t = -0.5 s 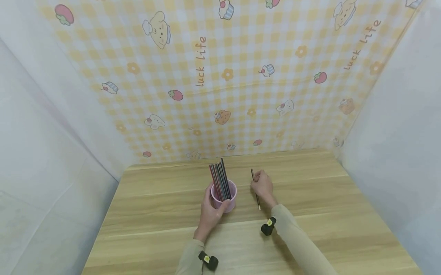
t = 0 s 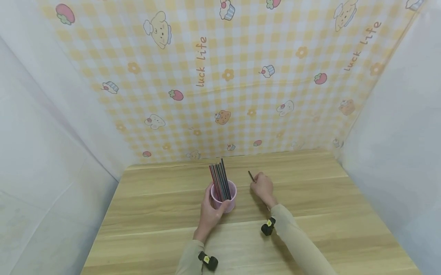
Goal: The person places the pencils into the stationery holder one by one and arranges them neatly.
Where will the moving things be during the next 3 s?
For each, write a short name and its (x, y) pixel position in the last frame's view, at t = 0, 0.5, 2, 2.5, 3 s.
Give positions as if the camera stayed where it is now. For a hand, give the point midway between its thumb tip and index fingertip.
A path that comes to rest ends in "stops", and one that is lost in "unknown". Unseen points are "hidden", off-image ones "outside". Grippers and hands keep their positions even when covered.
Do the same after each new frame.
dark pencil: (260, 192) (256, 188) (238, 156) (228, 167) (225, 178)
right hand: (253, 184) (250, 179) (236, 148) (225, 158) (221, 170)

